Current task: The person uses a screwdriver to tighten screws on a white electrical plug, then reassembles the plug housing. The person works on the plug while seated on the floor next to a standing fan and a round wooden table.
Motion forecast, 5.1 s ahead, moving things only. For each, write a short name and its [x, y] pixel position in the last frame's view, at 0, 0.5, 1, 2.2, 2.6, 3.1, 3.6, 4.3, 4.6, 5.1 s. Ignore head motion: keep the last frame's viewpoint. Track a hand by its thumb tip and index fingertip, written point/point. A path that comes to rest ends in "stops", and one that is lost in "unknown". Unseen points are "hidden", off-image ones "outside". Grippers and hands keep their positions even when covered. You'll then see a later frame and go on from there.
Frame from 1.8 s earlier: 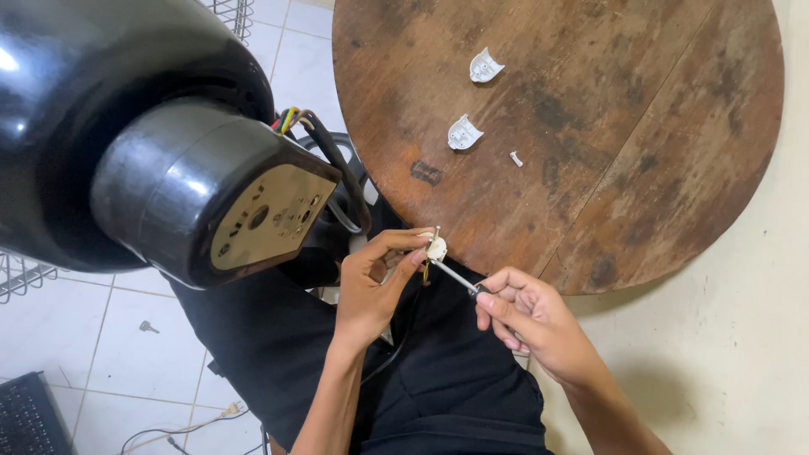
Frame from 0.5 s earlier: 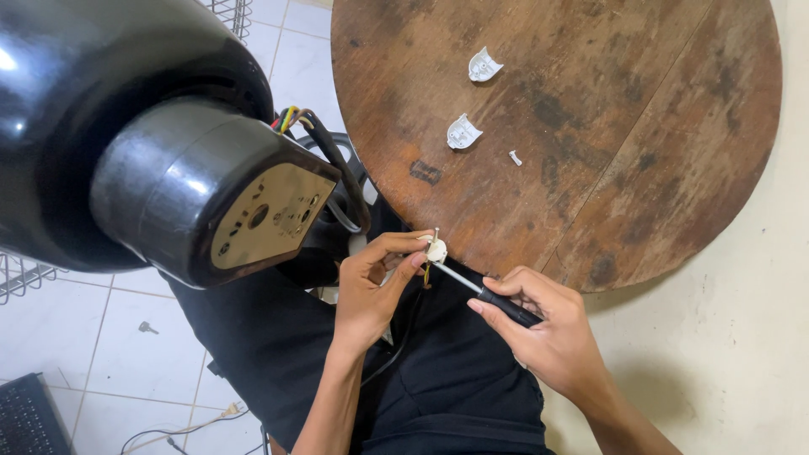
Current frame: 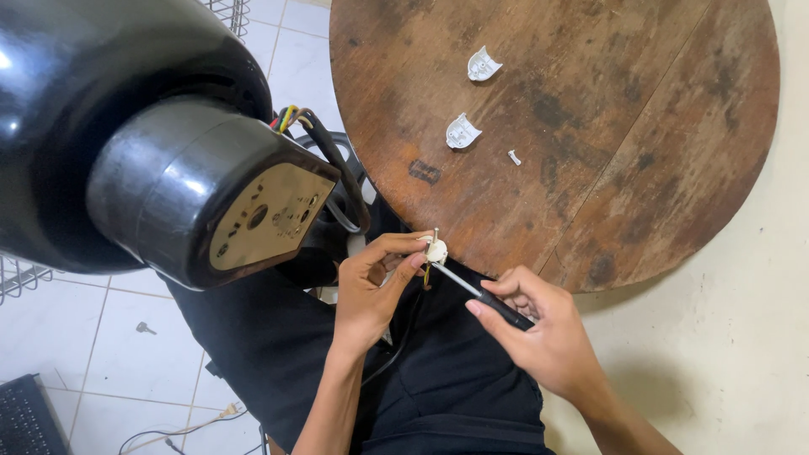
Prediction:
black-handled screwdriver: [485, 297] [483, 298] [484, 292] [484, 299] [474, 301] [468, 315] [462, 300] [471, 298] [474, 299] [467, 300]
left hand: [421, 256]/[428, 241] [419, 258]/[426, 243] [420, 259]/[427, 242] [432, 255]/[441, 244] [437, 233]/[455, 238] [422, 225]/[437, 260] [406, 218]/[427, 253] [406, 223]/[428, 240] [407, 223]/[429, 239] [413, 233]/[436, 251]
right hand: [477, 309]/[484, 296] [478, 309]/[487, 296] [481, 310]/[490, 288] [489, 286]/[491, 298] [465, 310]/[481, 300] [469, 294]/[468, 305] [456, 314]/[464, 297] [466, 311]/[466, 285] [468, 311]/[469, 285] [466, 317]/[471, 294]

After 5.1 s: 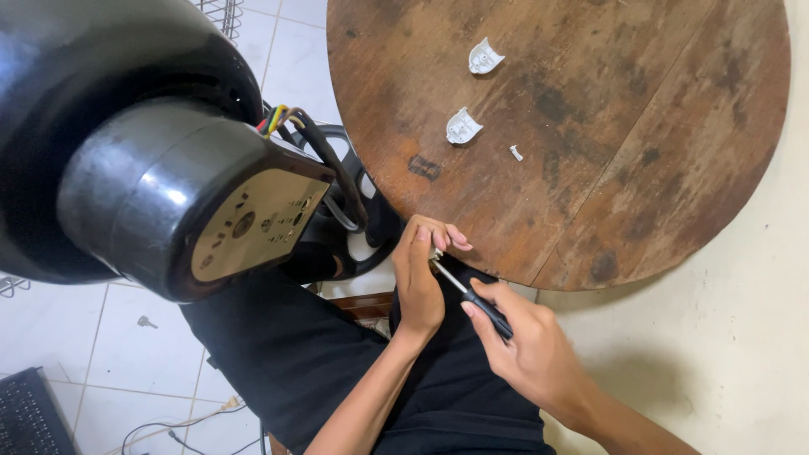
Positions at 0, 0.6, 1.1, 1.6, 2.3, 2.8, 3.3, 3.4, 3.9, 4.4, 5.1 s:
black-handled screwdriver: [474, 298] [473, 286] [465, 286] [480, 285] [479, 296] [482, 311] [489, 338] [488, 342] [498, 360] [492, 362] [500, 348]
white two-pin plug insert on a black cord: [435, 253] [430, 249] [426, 245] [435, 241] [446, 235] [448, 248] [461, 274] [459, 274] [473, 315] [466, 310] [471, 302]
left hand: [420, 229]/[443, 248] [408, 222]/[430, 243] [401, 220]/[424, 237] [411, 217]/[439, 237] [435, 205]/[450, 226] [441, 217]/[453, 240] [449, 237]/[467, 266] [448, 237]/[465, 265] [465, 280]/[480, 302] [454, 274]/[472, 300] [454, 269]/[479, 295]
right hand: [472, 315]/[478, 292] [469, 301]/[482, 282] [467, 294]/[473, 282] [477, 302]/[483, 279] [474, 304]/[484, 286] [473, 321]/[479, 306] [479, 352]/[493, 335] [476, 352]/[490, 337] [506, 364]/[497, 359] [498, 365]/[487, 365] [503, 359]/[499, 348]

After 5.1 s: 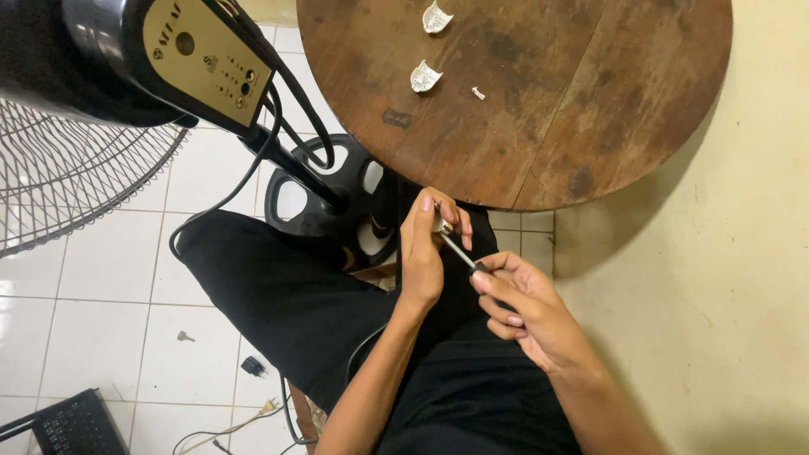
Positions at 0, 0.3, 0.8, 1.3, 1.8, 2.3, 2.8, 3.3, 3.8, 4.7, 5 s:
black-handled screwdriver: [479, 269] [479, 270] [479, 273] [475, 281] [482, 274] [483, 281] [483, 266] [486, 262] [482, 257] [488, 249] [473, 258]
white two-pin plug insert on a black cord: [442, 225] [441, 226] [443, 227] [439, 229] [447, 229] [446, 229] [438, 220] [434, 218] [432, 222] [430, 236] [431, 241]
left hand: [421, 196]/[449, 220] [420, 197]/[449, 220] [423, 198]/[450, 223] [420, 198]/[448, 224] [430, 199]/[456, 224] [432, 202]/[455, 226] [418, 193]/[443, 214] [412, 190]/[442, 210] [416, 193]/[441, 215] [400, 215]/[429, 228] [405, 226]/[429, 230]
right hand: [482, 277]/[480, 271] [485, 279]/[487, 278] [474, 285]/[487, 278] [478, 278]/[479, 287] [476, 280]/[482, 276] [488, 270]/[477, 281] [479, 284]/[483, 264] [482, 275]/[487, 251] [483, 278]/[475, 252] [444, 272]/[458, 259] [435, 268]/[446, 263]

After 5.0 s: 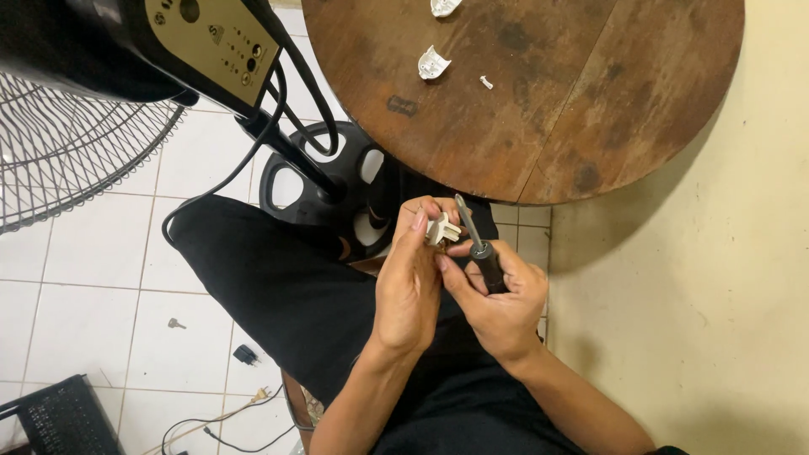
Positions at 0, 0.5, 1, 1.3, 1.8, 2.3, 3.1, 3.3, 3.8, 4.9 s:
black-handled screwdriver: [482, 249] [486, 247] [483, 250] [481, 252] [503, 228] [497, 215] [502, 213] [505, 213] [501, 217] [489, 211]
white two-pin plug insert on a black cord: [441, 230] [448, 233] [449, 235] [446, 239] [441, 217] [460, 226] [470, 228] [474, 229] [483, 235] [486, 240]
left hand: [415, 214]/[439, 219] [438, 228]/[446, 221] [433, 229]/[444, 226] [431, 229]/[440, 226] [427, 217]/[441, 199] [439, 224]/[466, 197] [467, 236]/[470, 211] [473, 239]/[470, 217] [485, 249]/[473, 235] unknown
right hand: [442, 259]/[454, 253] [453, 263]/[463, 256] [450, 266]/[459, 259] [450, 268]/[460, 261] [463, 257]/[480, 222] [463, 244]/[473, 209] [490, 233]/[480, 222] [490, 239]/[485, 221] [494, 252]/[475, 225] [505, 240]/[475, 229]

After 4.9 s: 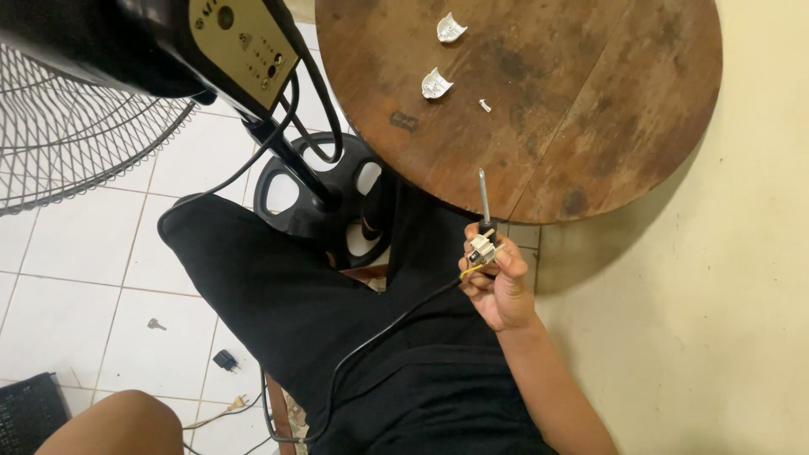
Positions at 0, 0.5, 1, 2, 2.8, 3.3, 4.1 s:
black-handled screwdriver: [487, 221] [485, 224] [483, 221] [504, 190] [510, 111] [513, 69] [513, 69]
white two-pin plug insert on a black cord: [483, 249] [483, 250] [486, 245] [459, 211] [446, 124] [437, 126] [439, 130]
white plug housing half: [435, 85] [435, 85] [435, 85] [435, 85] [435, 85] [435, 85] [432, 108]
right hand: [502, 249]/[472, 238] [502, 248]/[470, 239] [507, 243]/[472, 237] [490, 215]/[485, 216] [510, 141]/[519, 128] [460, 110]/[460, 80] [445, 136]/[439, 103]

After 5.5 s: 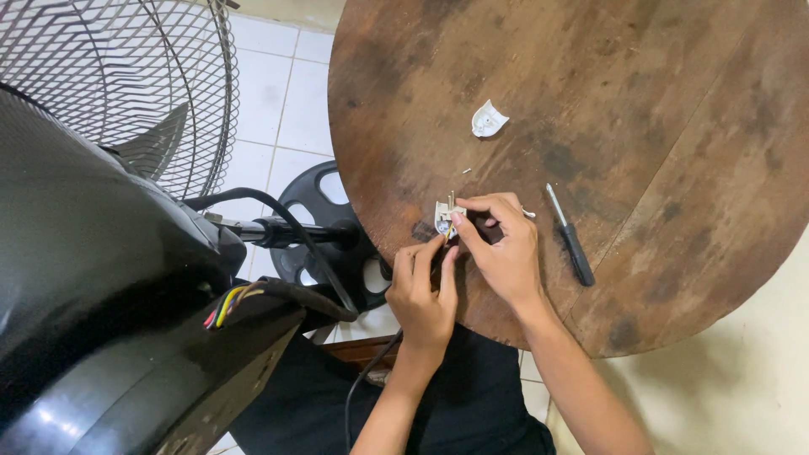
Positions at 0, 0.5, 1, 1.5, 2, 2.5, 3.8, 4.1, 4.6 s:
white two-pin plug insert on a black cord: [453, 214] [452, 211] [446, 209] [446, 211] [445, 208] [445, 204] [437, 202] [434, 197] [442, 192]
white plug housing half: [445, 221] [441, 214] [435, 209] [438, 212] [437, 214] [439, 212] [429, 213] [451, 218] [441, 209]
left hand: [451, 249]/[441, 237] [448, 246]/[441, 246] [442, 241]/[424, 224] [445, 236]/[429, 219] [429, 228]/[426, 216] [446, 243]/[428, 226] [449, 237]/[416, 204] [458, 229]/[422, 207] [452, 220]/[428, 198]
right hand: [456, 216]/[462, 201] [456, 214]/[460, 203] [451, 215]/[456, 204] [452, 215]/[457, 206] [454, 214]/[453, 201] [451, 205]/[450, 194] [452, 200]/[446, 191] [452, 200]/[448, 190] [461, 195]/[457, 186]

